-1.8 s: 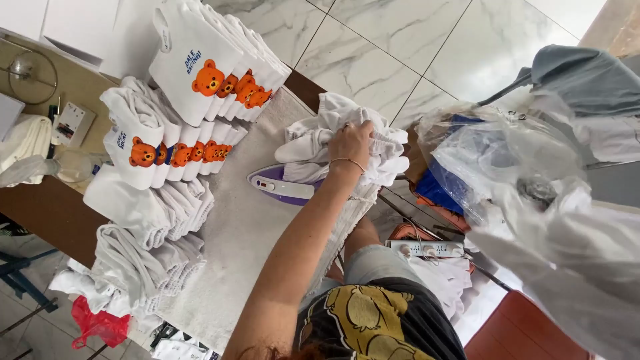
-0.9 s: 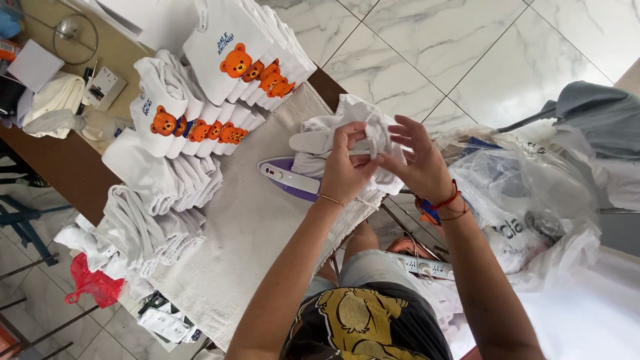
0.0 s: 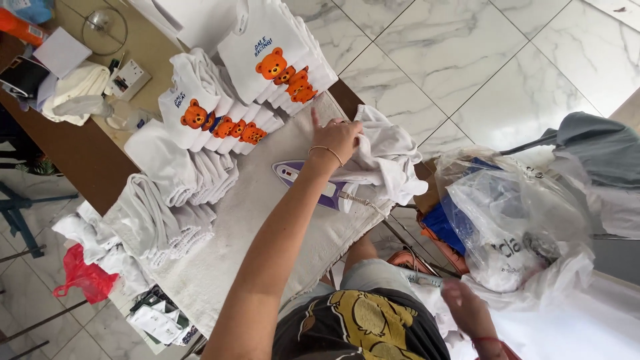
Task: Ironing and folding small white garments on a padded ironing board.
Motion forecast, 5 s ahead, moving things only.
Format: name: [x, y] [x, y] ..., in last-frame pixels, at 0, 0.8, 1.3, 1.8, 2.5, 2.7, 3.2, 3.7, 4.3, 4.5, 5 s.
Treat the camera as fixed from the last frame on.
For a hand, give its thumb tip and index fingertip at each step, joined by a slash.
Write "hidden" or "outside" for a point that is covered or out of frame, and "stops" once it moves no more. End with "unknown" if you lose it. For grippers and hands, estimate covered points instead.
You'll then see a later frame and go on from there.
white footed baby pants: [368, 140] [191, 246] [163, 282] [149, 292] [144, 303] [177, 293] [233, 275] [239, 277] [238, 282] [236, 279] [237, 276]
left hand: [357, 138]/[359, 136] [88, 264]/[123, 235] [56, 350]/[34, 323] outside [65, 344]/[41, 344] [139, 343]/[139, 357] [223, 318]/[212, 321] [233, 318]/[229, 326] [231, 320]/[225, 321] [257, 286]/[255, 283] [254, 297]/[235, 285]
right hand: [440, 290]/[442, 281] [333, 214]/[306, 193] [249, 274]/[231, 255] [281, 227]/[274, 227] [251, 231]/[256, 222] [278, 224]/[280, 229] [301, 250]/[296, 250] [300, 254]/[293, 258] [294, 251]/[296, 243] [294, 243]/[299, 237] [310, 258]/[310, 250]

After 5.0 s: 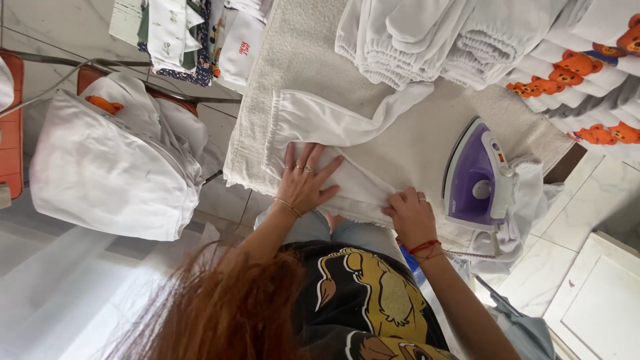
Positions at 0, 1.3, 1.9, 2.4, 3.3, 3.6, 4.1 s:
white baby pants with elastic waist: hidden [517, 185] [548, 202] [541, 188] stops
left hand: [341, 183]/[342, 153] [286, 167]/[263, 150] [286, 165]/[262, 150] [279, 167]/[261, 164] [271, 138]/[272, 137] [293, 148]/[298, 151] [367, 195]/[358, 187]
right hand: [386, 206]/[395, 202] [502, 179]/[515, 167] [582, 227]/[579, 217] [424, 191]/[430, 190] [388, 208]/[387, 209] [395, 189]/[395, 190] [383, 187]/[395, 188]

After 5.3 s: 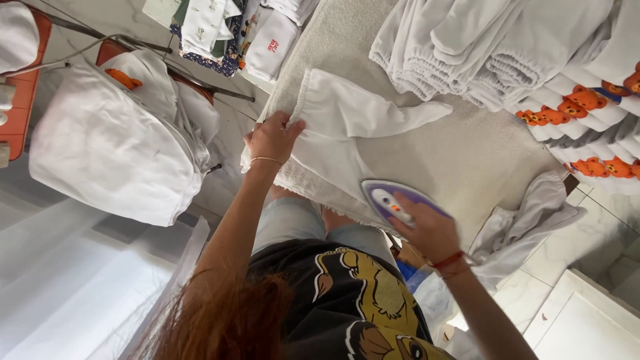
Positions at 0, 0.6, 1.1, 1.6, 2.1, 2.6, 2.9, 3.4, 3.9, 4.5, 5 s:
purple and white iron: [400, 208] [400, 220] [330, 163] [433, 198] [497, 215] [497, 215] [489, 207] [422, 192] [365, 144] [361, 128] [347, 140]
white footed baby pants: [340, 132] [337, 133] [339, 118] [348, 130] [388, 217] [337, 162] [347, 145] [339, 138] [318, 134] [310, 129] [296, 131]
left hand: [303, 125]/[289, 126] [296, 127]/[283, 129] [290, 119]/[284, 124] [328, 88]/[308, 94] [397, 266]/[376, 245] [342, 102]/[321, 98] [353, 78]/[339, 71] [349, 73]/[334, 67] [317, 75]/[302, 77] [280, 144]/[273, 148] [268, 150]/[264, 162]
right hand: [394, 217]/[397, 198] [390, 229]/[400, 203] [319, 174]/[324, 145] [427, 192]/[443, 173] [394, 201]/[402, 195] [406, 221]/[406, 209] [451, 206]/[451, 198] [401, 202]/[416, 180] [358, 153]/[379, 130] [350, 140]/[366, 113] [347, 155]/[349, 126]

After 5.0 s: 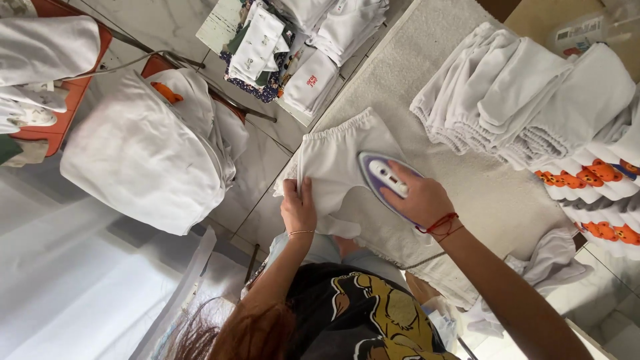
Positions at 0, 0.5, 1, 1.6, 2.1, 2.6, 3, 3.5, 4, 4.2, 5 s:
purple and white iron: [392, 184] [387, 178] [378, 170] [395, 169] [493, 244] stops
white footed baby pants: [335, 165] [326, 173] [323, 180] [354, 176] [510, 282] outside [410, 214] [402, 211] [454, 235] [447, 234] [451, 225]
left hand: [308, 180]/[301, 190] [298, 187]/[297, 196] [299, 191]/[298, 200] [326, 162]/[320, 141] [428, 251]/[419, 238] [511, 283]/[507, 267] [343, 171]/[324, 163] [340, 179]/[317, 164] [403, 246]/[407, 225] [400, 266]/[408, 252] [390, 232]/[380, 227]
right hand: [383, 194]/[387, 167] [372, 189]/[366, 164] [367, 187]/[359, 163] [387, 172]/[401, 148] [458, 249]/[493, 222] [434, 294]/[444, 268] [437, 242]/[444, 234] [424, 238]/[427, 229] [463, 232]/[434, 219] [435, 233]/[438, 227] [434, 229]/[450, 212]

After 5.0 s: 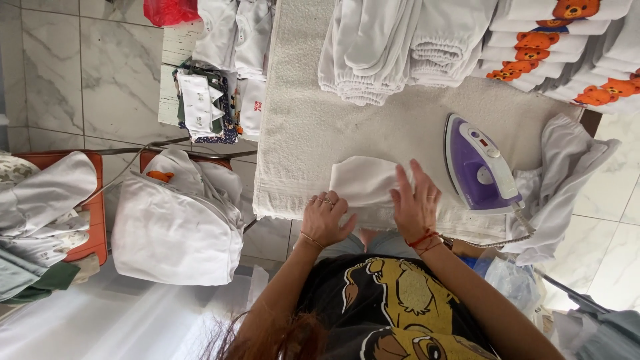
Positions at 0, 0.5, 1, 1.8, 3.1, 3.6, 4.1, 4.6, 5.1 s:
white footed baby pants: [365, 182] [369, 182] [414, 138] outside [474, 19] stops
white baby pants with elastic waist: [568, 170] [568, 170] [568, 170] [581, 172] outside outside outside [434, 256] [421, 204]
left hand: [355, 208]/[343, 208] [352, 194]/[328, 177] [428, 128]/[418, 91] [510, 64]/[539, 30] outside unknown
right hand: [388, 187]/[396, 164] [384, 213]/[392, 179] [393, 175]/[396, 124] [588, 178]/[604, 178] outside outside [555, 275]/[639, 202] [496, 283]/[469, 284] [522, 246]/[523, 236]

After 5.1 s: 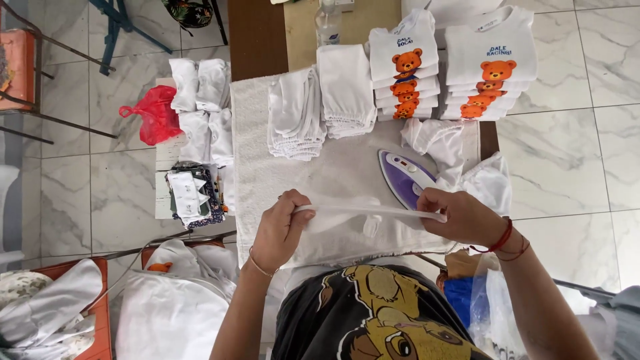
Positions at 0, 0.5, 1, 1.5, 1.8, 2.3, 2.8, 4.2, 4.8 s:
purple and white iron: [408, 178] [408, 178] [408, 178] [408, 178] [408, 178] [407, 180] [386, 227] [340, 230] [307, 234]
white baby pants with elastic waist: [355, 215] [327, 224] [300, 186] [302, 210] [304, 206] [305, 205] [293, 205] [285, 219] [286, 212]
left hand: [312, 208]/[311, 207] [268, 215]/[255, 201] [223, 199]/[227, 206] [270, 245]/[277, 244] [361, 238]/[359, 228] [378, 255]/[384, 232] [268, 228]/[256, 232] [273, 255]/[257, 256] [269, 263]/[265, 265]
right hand: [425, 221]/[424, 214] [417, 238]/[428, 231] [422, 177]/[433, 170] [388, 235]/[390, 233] [380, 232]/[384, 228] [386, 178]/[399, 158] [373, 238]/[367, 218] [321, 243]/[309, 227] [286, 253]/[275, 234]

